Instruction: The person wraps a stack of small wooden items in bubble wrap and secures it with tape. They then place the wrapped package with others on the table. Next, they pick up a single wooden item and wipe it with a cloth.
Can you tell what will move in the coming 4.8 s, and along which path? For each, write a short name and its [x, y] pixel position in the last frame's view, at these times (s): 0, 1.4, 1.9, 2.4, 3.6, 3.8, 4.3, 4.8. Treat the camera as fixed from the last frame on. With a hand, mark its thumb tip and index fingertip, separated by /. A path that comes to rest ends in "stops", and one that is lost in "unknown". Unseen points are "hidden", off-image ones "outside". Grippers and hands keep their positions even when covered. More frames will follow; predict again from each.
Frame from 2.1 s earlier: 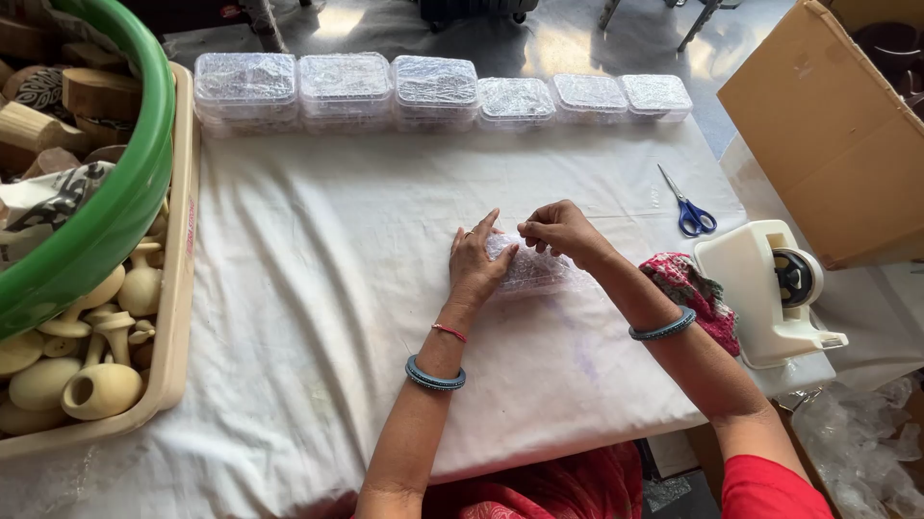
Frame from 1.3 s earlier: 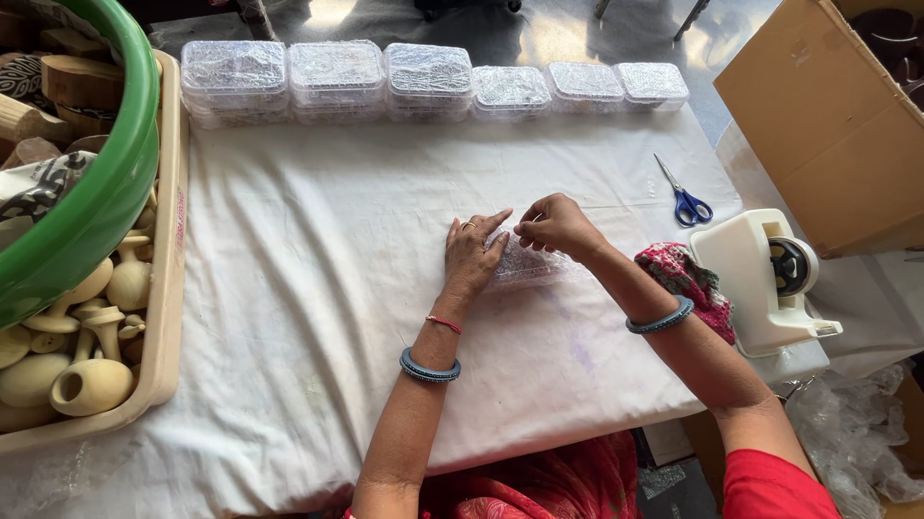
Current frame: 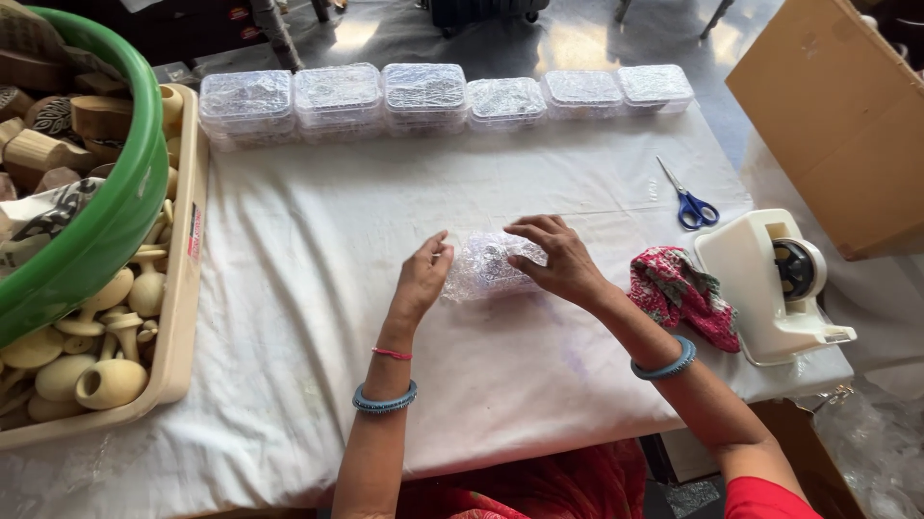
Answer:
left hand: [448, 246]/[442, 233] [470, 281]/[456, 242] [440, 264]/[444, 253] [458, 257]/[463, 255] [457, 246]/[460, 237] [475, 259]/[453, 251] [462, 256]/[463, 255] [466, 255]/[466, 245]
right hand: [509, 258]/[510, 233] [487, 268]/[481, 245] [489, 269]/[462, 259] [486, 277]/[481, 248] [470, 274]/[485, 271] [477, 270]/[484, 264] stops

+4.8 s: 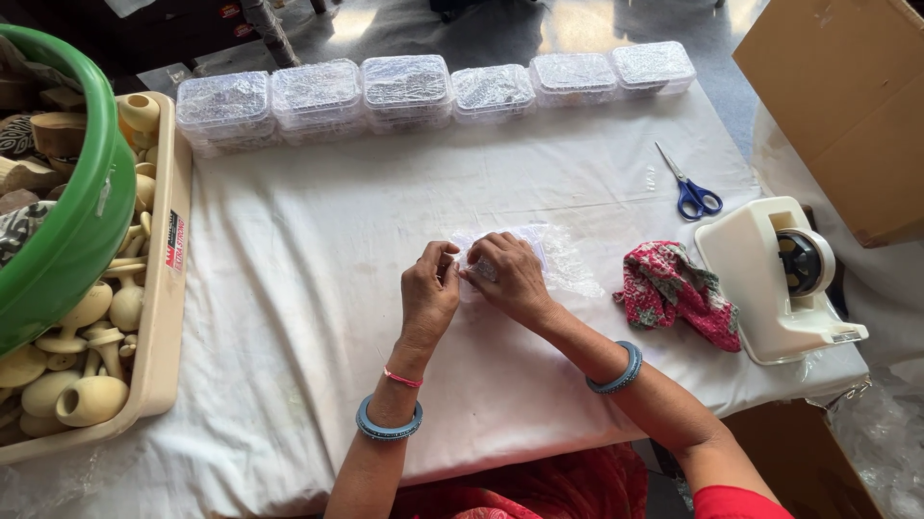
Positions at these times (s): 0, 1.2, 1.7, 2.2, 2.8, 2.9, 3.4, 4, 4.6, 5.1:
left hand: [455, 262]/[455, 251] [450, 266]/[451, 258] [462, 278]/[462, 245] [468, 280]/[461, 246] [464, 273]/[462, 244] [466, 274]/[463, 246] [458, 287]/[457, 259] stops
right hand: [462, 276]/[473, 266] [469, 270]/[467, 263] [472, 267]/[473, 262] [480, 265]/[472, 247] [495, 282]/[471, 269] [496, 284]/[472, 270] [833, 316]/[840, 303] [828, 332]/[819, 333] [861, 373]/[849, 373] [840, 368]/[833, 364]

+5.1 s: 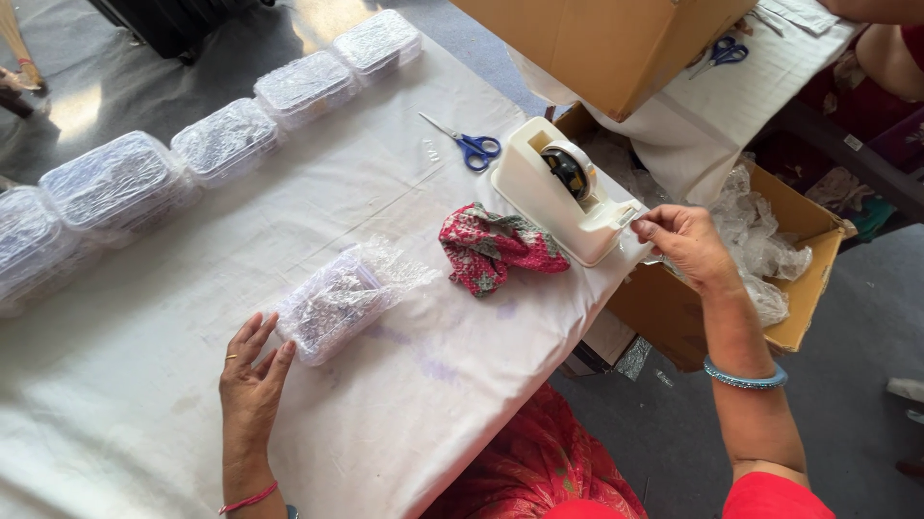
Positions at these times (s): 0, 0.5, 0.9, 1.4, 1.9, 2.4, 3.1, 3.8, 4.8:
strip of clear tape: [632, 221] [451, 272] [277, 321] [301, 310] hidden hidden hidden hidden hidden
strip of clear tape: hidden hidden hidden hidden hidden hidden hidden [626, 228] [278, 294]
left hand: [292, 345]/[275, 317] [300, 330]/[283, 302] [306, 327]/[285, 300] [311, 326]/[290, 298] [308, 323]/[290, 298] [300, 334]/[254, 298] [295, 347]/[272, 314] [292, 350]/[266, 318] [299, 328]/[280, 302]
right hand: [636, 226]/[632, 225] [487, 307]/[492, 295] [275, 329]/[295, 319] [305, 315]/[318, 283] [331, 300]/[320, 232] [604, 201]/[612, 180] [614, 208]/[606, 207] [634, 237]/[630, 236] [270, 285]/[290, 287]

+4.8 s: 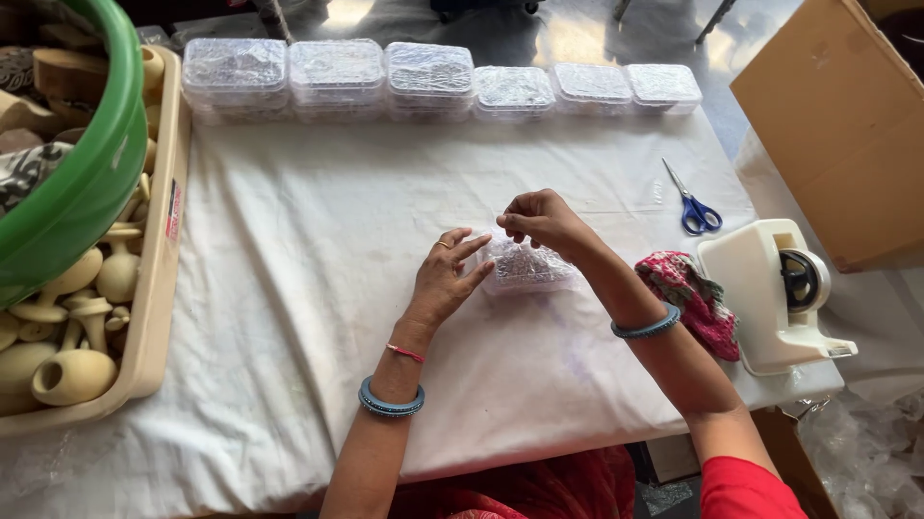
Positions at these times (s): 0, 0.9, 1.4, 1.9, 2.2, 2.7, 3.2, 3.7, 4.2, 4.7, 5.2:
bubble-wrapped clear plastic box: [525, 262] [523, 263] [524, 259] [531, 260] [534, 263] [515, 256] [496, 251] [492, 256] stops
left hand: [495, 264]/[490, 236] [499, 266]/[492, 233] [495, 263]/[488, 230] [489, 255]/[477, 224] [520, 310]/[498, 224] [507, 269]/[494, 214] [507, 246]/[512, 211] [510, 248]/[530, 226] [511, 248]/[523, 242] [533, 273]/[524, 245] [527, 262]/[523, 246]
right hand: [498, 219]/[504, 230] [511, 242]/[517, 227] [527, 253]/[503, 240] [595, 239]/[598, 224] [565, 300]/[578, 223] [578, 261]/[581, 231] [535, 237]/[534, 232] [529, 251]/[532, 246] [548, 292]/[555, 270] [536, 253]/[547, 250] [530, 269]/[527, 235]

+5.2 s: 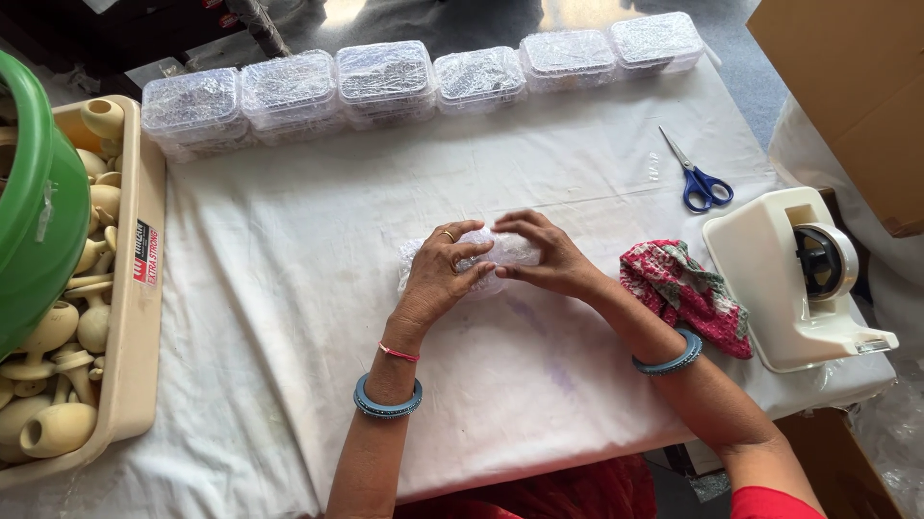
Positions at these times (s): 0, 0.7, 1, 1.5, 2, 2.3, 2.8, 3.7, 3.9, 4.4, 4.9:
right hand: [496, 277]/[491, 240] [489, 267]/[489, 258] [520, 242]/[520, 226] [513, 275]/[513, 236] [511, 254]/[510, 247] [517, 256]/[510, 221] [504, 262]/[499, 256] [522, 257]/[518, 251] [509, 254]/[508, 248] [519, 256]/[507, 260] [502, 247]/[497, 232]

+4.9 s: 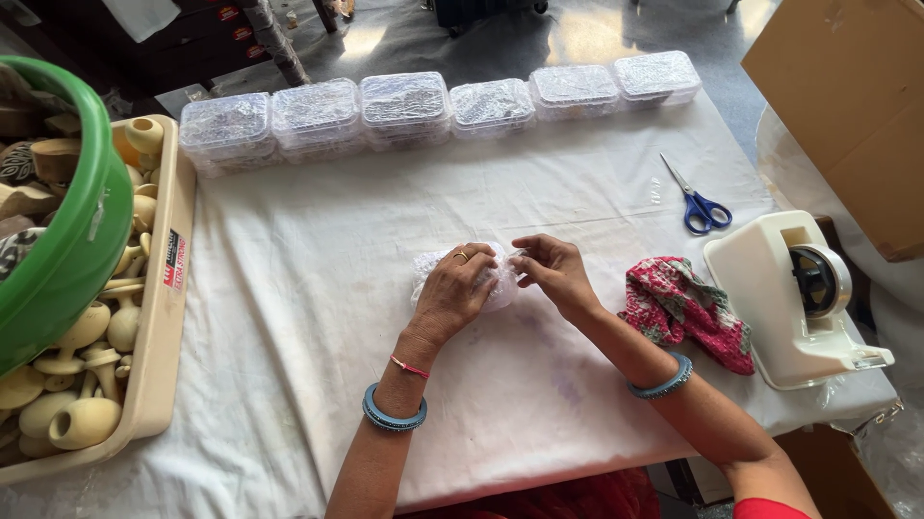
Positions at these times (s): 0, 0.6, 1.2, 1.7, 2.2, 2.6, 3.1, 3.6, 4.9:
bubble-wrapped clear plastic box: [465, 277] [468, 280] [472, 281] [471, 279] [490, 263] [504, 274] [502, 266] [502, 264] [486, 270]
left hand: [495, 280]/[493, 270] [498, 282]/[498, 266] [494, 277]/[492, 276] [491, 276]/[445, 237] [491, 255]/[449, 218] [509, 265]/[499, 251] [499, 254]/[489, 244] [493, 248]/[490, 238] [483, 254]/[476, 245]
right hand: [515, 260]/[510, 246] [525, 270]/[512, 242] [508, 264]/[510, 250] [495, 269]/[507, 254] [517, 246]/[526, 205] [517, 262]/[527, 196] [522, 249]/[525, 205] [514, 237]/[518, 213] outside

